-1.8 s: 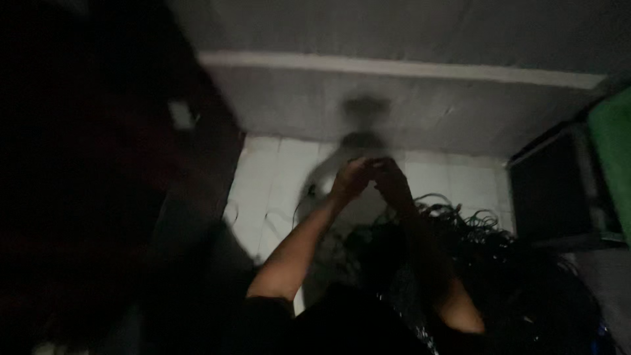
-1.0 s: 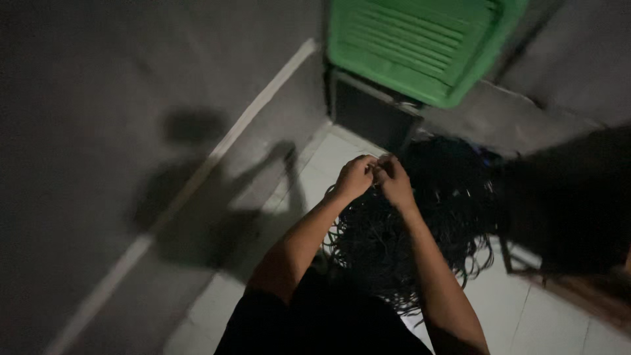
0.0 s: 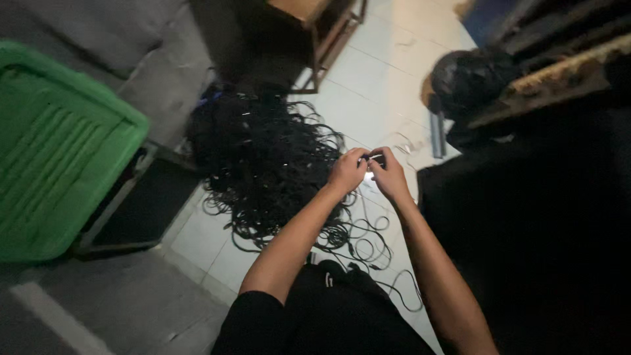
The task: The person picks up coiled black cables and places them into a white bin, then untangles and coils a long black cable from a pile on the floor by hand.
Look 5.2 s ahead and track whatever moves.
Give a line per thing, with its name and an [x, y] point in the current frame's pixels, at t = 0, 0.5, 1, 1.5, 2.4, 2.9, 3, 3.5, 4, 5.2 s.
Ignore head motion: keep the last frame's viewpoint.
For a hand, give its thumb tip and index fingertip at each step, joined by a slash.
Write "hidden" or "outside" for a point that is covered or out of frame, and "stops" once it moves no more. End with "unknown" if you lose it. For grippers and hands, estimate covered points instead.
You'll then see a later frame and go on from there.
long black cable: [367, 246] [367, 246] [367, 246] [367, 246] [373, 263] [375, 262] [375, 262] [376, 243] [391, 217] [366, 243]
left hand: [364, 161]/[366, 154] [401, 194]/[403, 184] [383, 228]/[390, 216] [384, 233]/[390, 222] [374, 241]/[378, 234] [370, 243]/[374, 237] [369, 243]/[374, 237] [368, 239]/[372, 234] [384, 215]/[389, 219] [378, 223]/[377, 222]
right hand: [371, 162]/[372, 155] [405, 195]/[409, 186] [389, 227]/[397, 217] [386, 239]/[394, 229] [376, 255]/[376, 252] [378, 267]/[379, 263] [378, 266]/[379, 262] [374, 245]/[379, 241] [394, 213]/[397, 211] [392, 245]/[356, 258]

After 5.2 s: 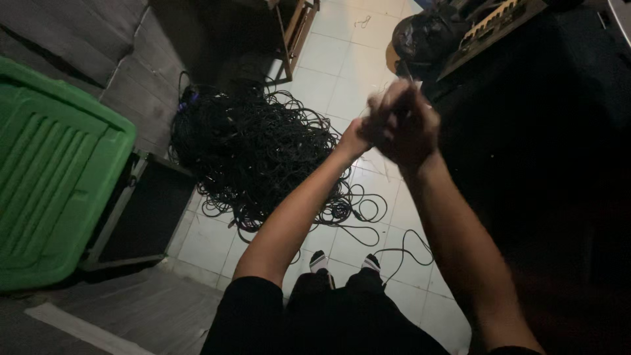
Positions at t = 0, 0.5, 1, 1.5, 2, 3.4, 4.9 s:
long black cable: [386, 120] [392, 109] [302, 197] [324, 108] [333, 82] [359, 52] [322, 64]
left hand: [388, 129]/[385, 134] [305, 129]/[306, 135] [299, 92]/[299, 111] [339, 105]/[344, 116] [295, 102]/[296, 107] [298, 102]/[307, 121] [289, 105]/[300, 122]
right hand: [415, 83]/[388, 102] [356, 109]/[372, 97] [290, 210]/[288, 220] [321, 98]/[292, 106] [300, 98]/[314, 92] [322, 45]/[324, 48] [277, 43]/[273, 36]

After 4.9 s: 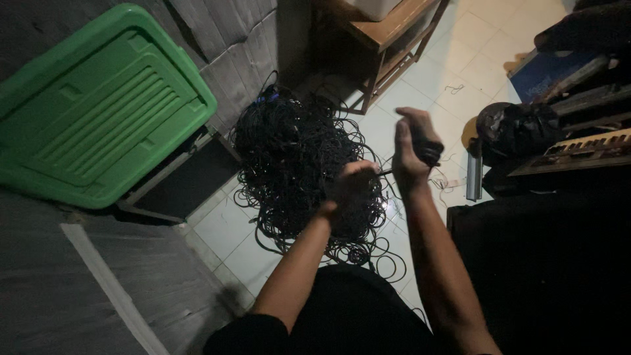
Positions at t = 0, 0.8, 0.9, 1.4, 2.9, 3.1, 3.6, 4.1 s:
long black cable: [427, 150] [363, 210] [367, 205] [389, 155] [373, 219] [392, 189] [409, 149] [360, 221]
left hand: [371, 163]/[372, 180] [371, 151]/[371, 163] [367, 146]/[369, 158] [375, 160]/[375, 161] [360, 144]/[364, 161] [371, 154]/[376, 166] [359, 154]/[359, 154] [360, 128]/[365, 132]
right hand: [397, 120]/[394, 110] [370, 181]/[351, 226] [376, 177]/[352, 222] [414, 136]/[373, 143] [381, 212]/[358, 247] [411, 170]/[370, 188] [374, 132]/[374, 134] [368, 184]/[331, 217]

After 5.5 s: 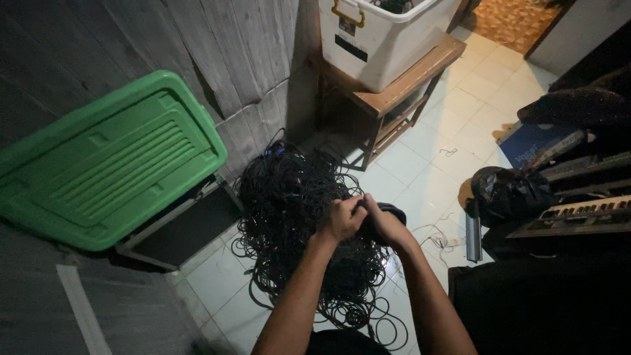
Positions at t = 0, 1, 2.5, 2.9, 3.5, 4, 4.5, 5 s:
long black cable: [385, 219] [410, 205] [398, 246] [424, 206] [378, 253] [385, 262] [394, 211] [391, 227]
left hand: [362, 203]/[363, 201] [377, 230]/[376, 236] [366, 206]/[368, 219] [369, 211]/[368, 221] [376, 218]/[373, 224] [353, 208]/[360, 223] [367, 222]/[368, 231] [356, 216]/[358, 217]
right hand: [370, 194]/[357, 217] [417, 191]/[386, 184] [420, 231]/[376, 258] [399, 183]/[385, 182] [386, 222]/[366, 270] [404, 245]/[375, 291] [385, 203]/[358, 193] [360, 220]/[366, 241]

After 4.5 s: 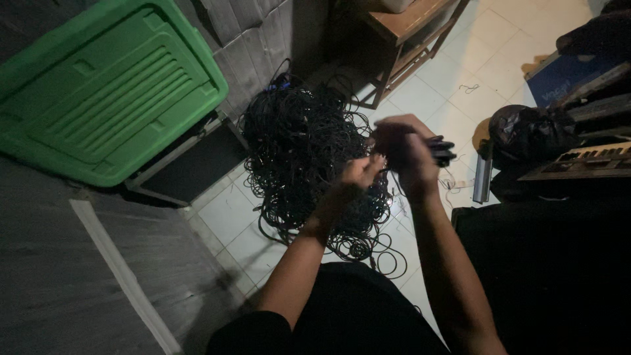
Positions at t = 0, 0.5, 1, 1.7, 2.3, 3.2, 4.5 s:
long black cable: [414, 150] [407, 167] [376, 212] [452, 153] [403, 183] [418, 179] [383, 204]
left hand: [381, 162]/[380, 172] [370, 155]/[371, 156] [383, 161]/[376, 171] [365, 170]/[366, 187] [372, 152]/[366, 165] [358, 164]/[361, 179] [362, 150]/[370, 166]
right hand: [410, 139]/[378, 128] [373, 159]/[377, 182] [379, 196]/[366, 228] [490, 128]/[461, 111] [381, 166]/[372, 191] [443, 164]/[381, 200] [405, 201]/[358, 234]

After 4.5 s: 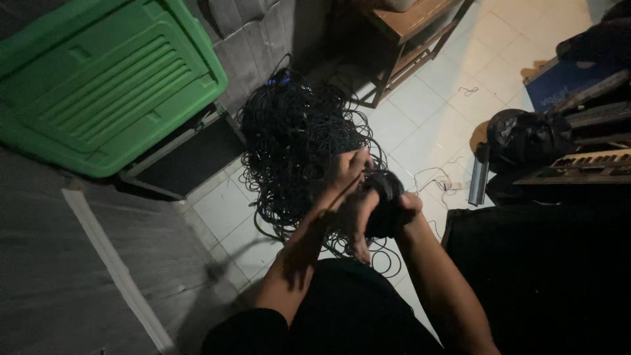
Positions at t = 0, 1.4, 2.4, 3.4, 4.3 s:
long black cable: [384, 202] [386, 220] [464, 155] [426, 198] [431, 173]
left hand: [363, 148]/[370, 164] [370, 134]/[372, 154] [355, 139]/[356, 153] [361, 144]/[364, 159] [359, 140]/[338, 150]
right hand: [408, 200]/[359, 232] [415, 175]/[379, 239] [405, 139]/[431, 127] [471, 181]/[403, 210] [393, 170]/[404, 191]

